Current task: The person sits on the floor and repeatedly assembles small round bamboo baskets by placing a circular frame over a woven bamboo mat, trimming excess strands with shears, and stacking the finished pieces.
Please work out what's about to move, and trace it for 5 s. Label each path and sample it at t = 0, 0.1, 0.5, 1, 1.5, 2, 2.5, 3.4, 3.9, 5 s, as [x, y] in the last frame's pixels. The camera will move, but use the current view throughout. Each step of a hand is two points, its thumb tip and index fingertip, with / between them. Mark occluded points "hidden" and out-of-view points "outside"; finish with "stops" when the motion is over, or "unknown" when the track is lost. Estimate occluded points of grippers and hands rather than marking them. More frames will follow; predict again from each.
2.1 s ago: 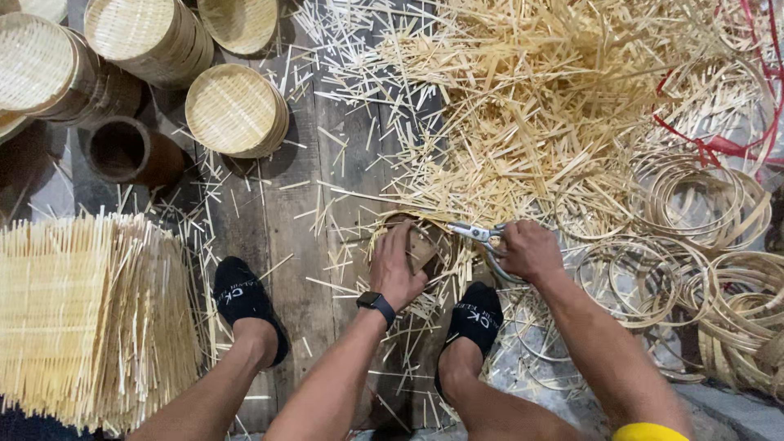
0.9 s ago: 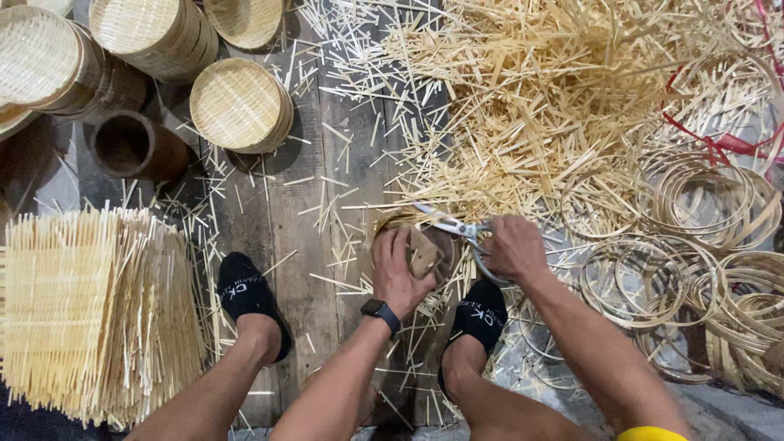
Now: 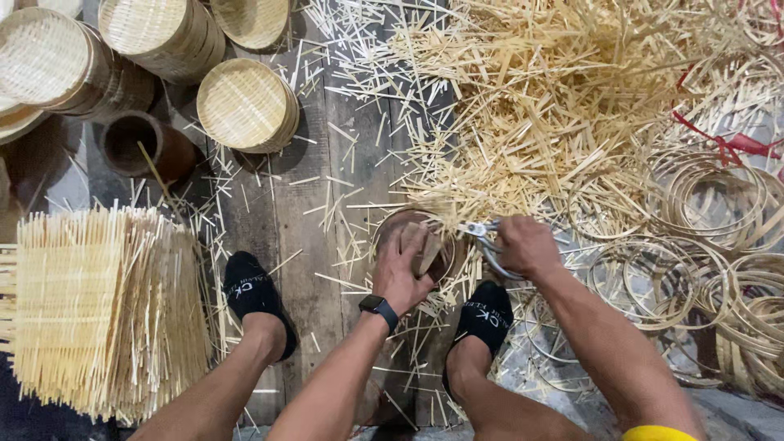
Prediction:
metal shears: [479, 230] [483, 231] [490, 235] [512, 219] [535, 193] stops
round wooden mold with block handle: [416, 246] [416, 247] [419, 251] [419, 248] [427, 261] [433, 268] [431, 261] [421, 241] [433, 248] [464, 275]
small round bamboo basket: [419, 246] [417, 247] [420, 251] [420, 247] [428, 257] [436, 263] [432, 262] [422, 243] [422, 249] [369, 221]
left hand: [429, 277]/[418, 221] [428, 276]/[407, 220] [412, 281]/[420, 228] [422, 282]/[434, 237] [414, 229]/[405, 218] [428, 231]/[419, 220] [402, 260]/[394, 257] [400, 263]/[392, 252] [412, 227]/[412, 220] [342, 249]/[355, 244]
right hand: [500, 238]/[506, 229] [497, 242]/[511, 226] [494, 249]/[516, 233] [511, 232]/[525, 229] [467, 247]/[470, 233] [456, 242]/[462, 237] [463, 262]/[467, 265] [452, 274]/[446, 272] [428, 257]/[443, 248] [482, 279]/[475, 264]

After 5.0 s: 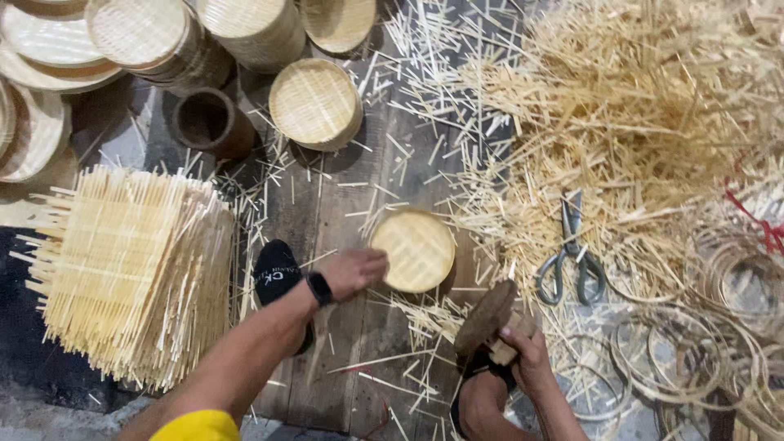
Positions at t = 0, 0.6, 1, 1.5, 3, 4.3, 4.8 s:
round wooden mold with block handle: [489, 322] [490, 320] [464, 280] [440, 259] hidden hidden hidden
small round bamboo basket: [412, 250] [314, 91] [322, 107] stops
woven bamboo mat for a round basket: hidden hidden hidden hidden [432, 264] [462, 393] [462, 393]
thin bamboo hoop strip: hidden hidden hidden hidden hidden [617, 389] outside
left hand: [376, 269]/[390, 267] [331, 147]/[332, 144] [429, 244]/[428, 250] [173, 214]/[144, 218] [387, 264]/[382, 252] [534, 276]/[575, 290] [513, 344]/[525, 359]
right hand: [507, 331]/[500, 313] [508, 328]/[497, 306] [496, 275]/[474, 270] [487, 289]/[477, 293] [481, 281]/[483, 269] [759, 414]/[730, 392] [505, 390]/[517, 372]

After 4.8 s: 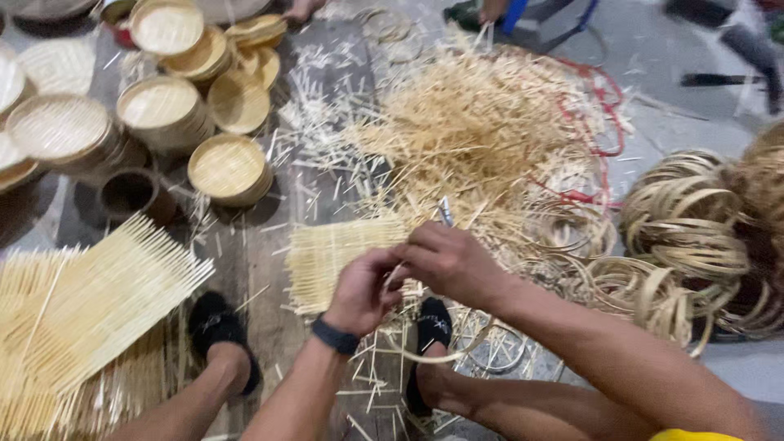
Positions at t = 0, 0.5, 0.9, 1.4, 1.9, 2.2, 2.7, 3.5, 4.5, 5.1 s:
woven bamboo mat for a round basket: [337, 263] [337, 263] [337, 263] [337, 263] [337, 263] [337, 263] [337, 263] [337, 263] [337, 263] [334, 200]
thin bamboo hoop strip: [439, 343] [420, 370] [362, 292] [362, 298] [375, 314] [378, 289] [375, 300] [354, 266] [357, 268] [360, 262]
left hand: [390, 248]/[398, 254] [345, 228]/[362, 279] [297, 212]/[319, 223] [307, 215]/[316, 237] [336, 219]/[332, 243] [324, 217]/[335, 234] [339, 218]/[329, 239] [318, 265]/[315, 259] [323, 270]/[314, 267] [346, 233]/[346, 229]
right hand: [392, 271]/[394, 254] [377, 272]/[381, 267] [432, 207]/[406, 222] [432, 209]/[402, 230] [420, 222]/[398, 244] [430, 214]/[408, 229] [401, 226]/[392, 252] [383, 250]/[386, 243] [386, 252]/[391, 247] [350, 302]/[347, 248]

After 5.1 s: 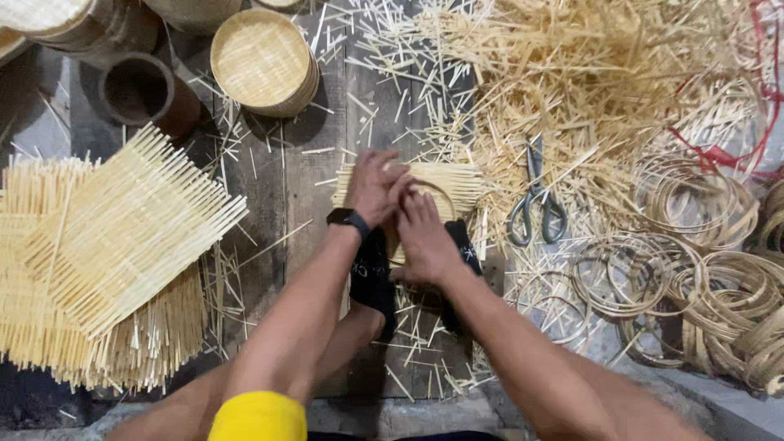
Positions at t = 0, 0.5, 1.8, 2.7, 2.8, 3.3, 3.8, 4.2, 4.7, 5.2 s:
metal shears: [537, 191] [537, 191] [537, 191] [537, 191] [535, 195] [529, 226] [567, 192] [539, 209] [474, 228] [467, 218]
round wooden mold with block handle: hidden hidden hidden [416, 187] [417, 212] [415, 222] [409, 234] [414, 221] [424, 224] [428, 226]
woven bamboo mat for a round basket: [416, 211] [411, 198] [422, 214] [429, 202] [428, 220] [424, 224] [420, 233] [423, 220] [430, 221] [435, 222]
heap of bamboo trimmings: [570, 74] [570, 74] [570, 74] [570, 74] [570, 74] [570, 74] [633, 56] [632, 57] [621, 76] [621, 76]
left hand: [405, 180]/[404, 172] [399, 170]/[400, 168] [380, 187]/[371, 193] [401, 230]/[418, 222] [400, 263]/[415, 248] [428, 239]/[396, 194] [424, 254]/[378, 209] [428, 243]/[395, 195] [437, 249]/[425, 200] [425, 253]/[437, 205]
right hand: [396, 269]/[402, 201] [392, 250]/[394, 207] [393, 162]/[412, 169] [564, 239]/[570, 233] [539, 244]/[549, 236] [545, 264]/[544, 253] [574, 202]/[579, 199] [530, 218]/[541, 240] [485, 250]/[509, 232] [483, 236]/[505, 223]

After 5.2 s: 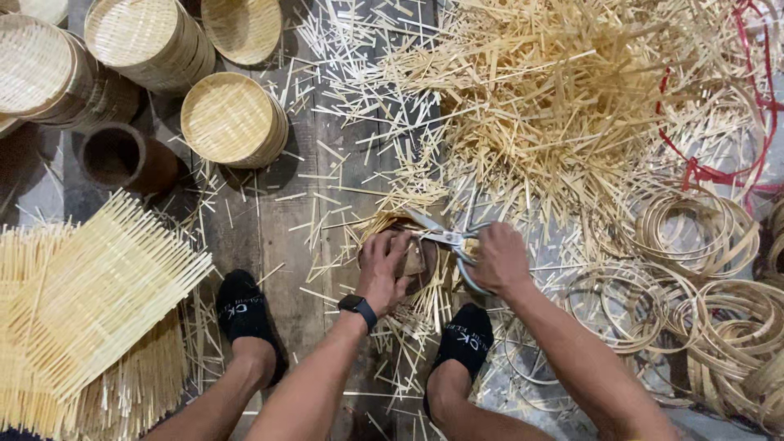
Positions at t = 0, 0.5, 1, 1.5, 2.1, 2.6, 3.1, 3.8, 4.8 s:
metal shears: [454, 239] [453, 237] [462, 241] [468, 248] [448, 241] [448, 239] [459, 241] [462, 248] [484, 247]
left hand: [402, 281]/[407, 232] [414, 283]/[420, 240] [408, 294]/[420, 245] [415, 280]/[386, 233] [400, 293]/[419, 240] [406, 296]/[422, 258] [409, 297]/[418, 253] [392, 299]/[412, 250] [423, 301]/[405, 250]
right hand: [468, 257]/[490, 241] [470, 247]/[485, 241] [479, 250]/[491, 244] [479, 255]/[493, 240] [457, 260]/[477, 236] [469, 252]/[484, 237] [478, 253]/[490, 248] [475, 256]/[487, 244] [488, 262]/[503, 257]

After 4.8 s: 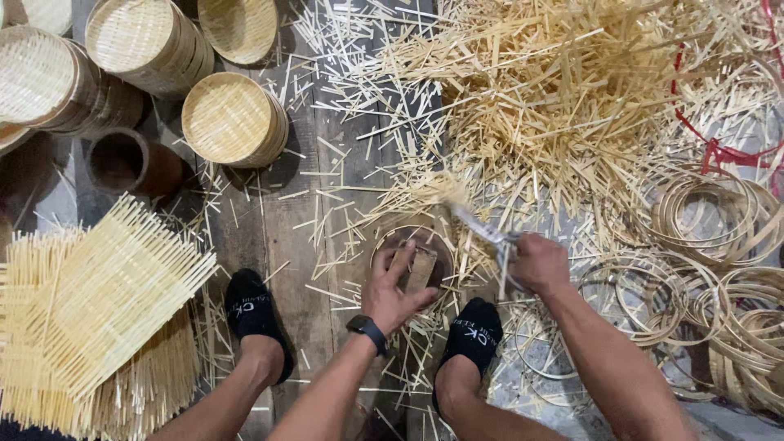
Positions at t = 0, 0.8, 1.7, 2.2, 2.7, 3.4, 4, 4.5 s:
metal shears: [496, 239] [528, 216] stops
round wooden mold with block handle: [412, 260] [424, 277] [418, 270] [417, 256] [437, 260] [428, 255] [448, 291] [460, 284]
woven bamboo mat for a round basket: [412, 257] [424, 272] [418, 272] [417, 257] [433, 246] [401, 241] [362, 239] [238, 109]
left hand: [433, 294]/[414, 244] [431, 239]/[428, 229] [386, 266]/[375, 261] [400, 275]/[405, 273] [423, 254]/[419, 235] [377, 210]/[383, 222] [399, 270]/[392, 247] [261, 170]/[264, 145]
right hand: [501, 255]/[517, 249] [451, 258]/[459, 255] [455, 269]/[456, 272] [444, 278]/[448, 282] [425, 275]/[447, 237] [436, 263]/[436, 245] [473, 297]/[461, 271] [484, 290]/[470, 270]

